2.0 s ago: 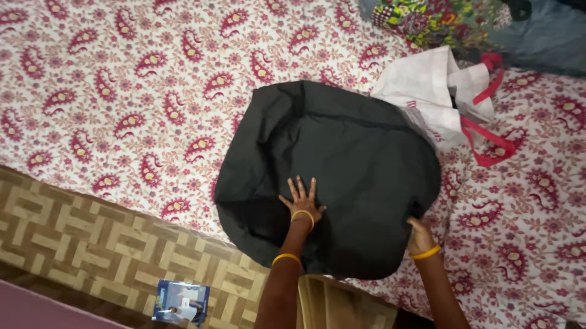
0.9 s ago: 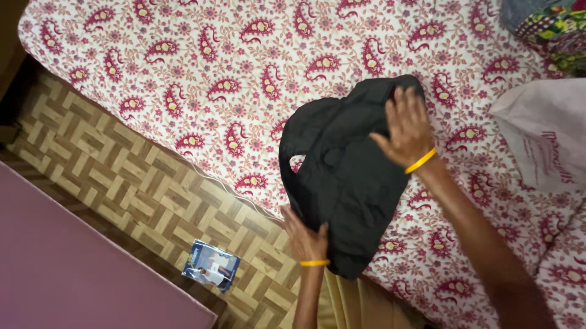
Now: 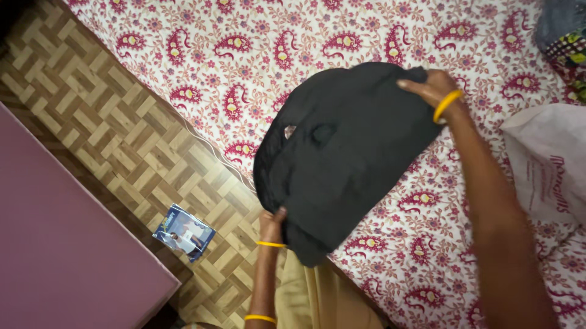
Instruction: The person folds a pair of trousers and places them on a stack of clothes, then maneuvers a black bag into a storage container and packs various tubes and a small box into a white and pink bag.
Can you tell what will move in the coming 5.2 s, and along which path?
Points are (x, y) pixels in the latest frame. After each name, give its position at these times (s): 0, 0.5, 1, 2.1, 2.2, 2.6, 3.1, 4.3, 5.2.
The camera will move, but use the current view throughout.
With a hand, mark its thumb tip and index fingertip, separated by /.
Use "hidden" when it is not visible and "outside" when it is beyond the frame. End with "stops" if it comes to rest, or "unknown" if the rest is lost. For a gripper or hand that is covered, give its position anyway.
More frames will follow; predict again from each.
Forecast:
black fabric bag: (341, 154) (349, 181) (346, 188) (454, 317) (462, 313) (424, 295) (164, 221) outside outside
left hand: (284, 209)/(284, 205) (280, 193)/(255, 177) (287, 200)/(262, 185) (340, 315)/(344, 277) (344, 310)/(347, 271) (287, 312)/(286, 276) (23, 280)/(27, 247) outside outside
right hand: (401, 88)/(419, 87) (430, 160)/(455, 160) (420, 163)/(440, 170) outside outside outside (327, 176)/(335, 161) outside outside

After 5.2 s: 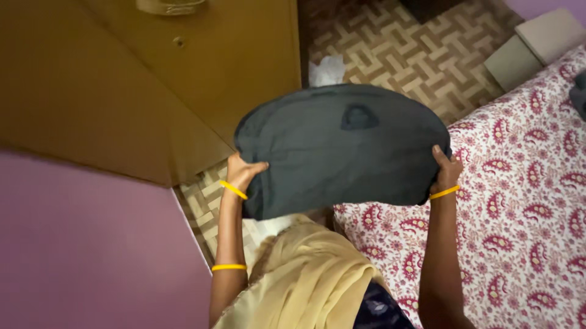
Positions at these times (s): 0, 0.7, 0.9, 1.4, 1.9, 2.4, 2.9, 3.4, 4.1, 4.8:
black fabric bag: (342, 149) (403, 82) (420, 72) outside outside outside outside outside outside outside
left hand: (265, 164)/(261, 149) (334, 56)/(335, 50) (353, 38)/(356, 32) outside outside outside outside outside outside outside
right hand: (435, 147)/(435, 142) (474, 117)/(478, 118) (490, 112)/(495, 116) (543, 24)/(547, 29) outside outside outside outside outside outside

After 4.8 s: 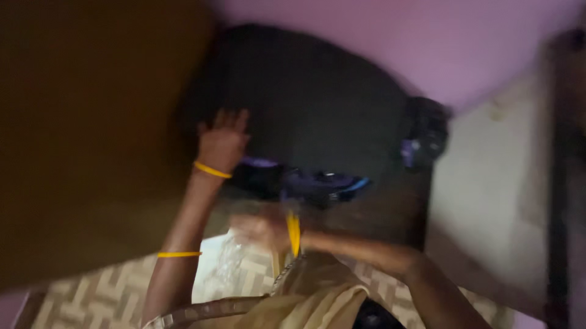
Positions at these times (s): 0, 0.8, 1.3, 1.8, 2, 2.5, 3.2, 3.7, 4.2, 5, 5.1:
left hand: (244, 138)/(239, 112) outside outside outside outside outside outside outside outside outside outside
right hand: (246, 243)/(239, 237) outside outside outside outside outside outside outside outside outside outside

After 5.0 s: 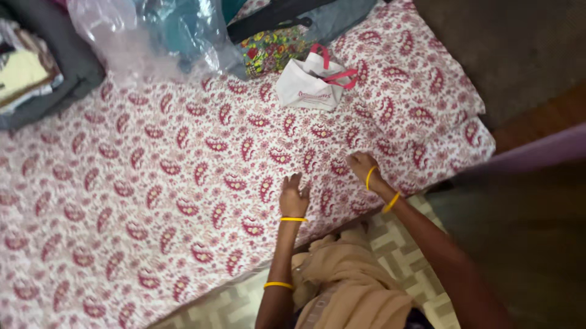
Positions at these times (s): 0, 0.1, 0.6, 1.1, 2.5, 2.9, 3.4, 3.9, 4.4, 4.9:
white tote bag with pink handles: (311, 84) (311, 84) (311, 84) (317, 84) (327, 145) (317, 139) (291, 137) (274, 155) (277, 160) (268, 135)
left hand: (308, 187)/(300, 173) (307, 180)/(299, 169) (324, 172)/(317, 164) (339, 160)/(333, 156) (308, 158)/(304, 152) (306, 141)/(318, 139) (279, 106)/(272, 99) (278, 121)/(277, 122) (278, 120)/(278, 121) (277, 123)/(281, 119)
right hand: (349, 158)/(349, 162) (350, 143)/(350, 148) (346, 95)/(343, 84) (330, 124)/(325, 122) (349, 118)/(349, 120) (325, 132)/(324, 130) (321, 120)/(316, 115) (306, 93)/(304, 91) (299, 132)/(299, 134) (299, 146)/(297, 130)

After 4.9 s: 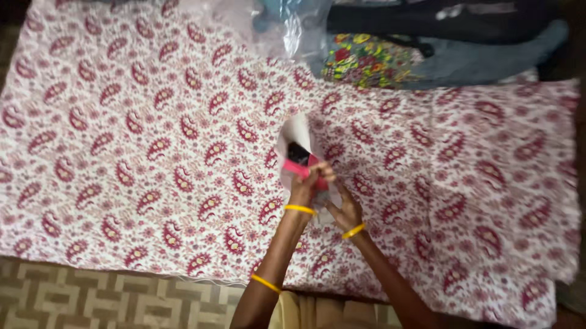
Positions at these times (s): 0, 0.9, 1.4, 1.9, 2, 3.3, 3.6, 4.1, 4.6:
white tote bag with pink handles: (302, 164) (298, 294) outside outside outside outside outside outside outside
left hand: (317, 171)/(325, 166) (246, 319)/(267, 314) outside outside outside outside outside outside outside
right hand: (328, 201)/(337, 183) (379, 217)/(368, 232) (253, 264)/(256, 275) outside outside outside outside outside outside

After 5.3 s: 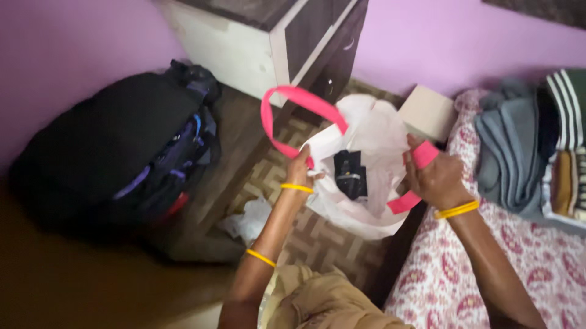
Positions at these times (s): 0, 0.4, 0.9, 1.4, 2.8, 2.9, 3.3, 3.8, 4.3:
white tote bag with pink handles: (359, 166) outside outside outside outside outside stops
left hand: (307, 145)/(306, 143) outside outside outside outside outside outside outside outside
right hand: (408, 153)/(410, 136) outside outside outside outside outside outside outside outside

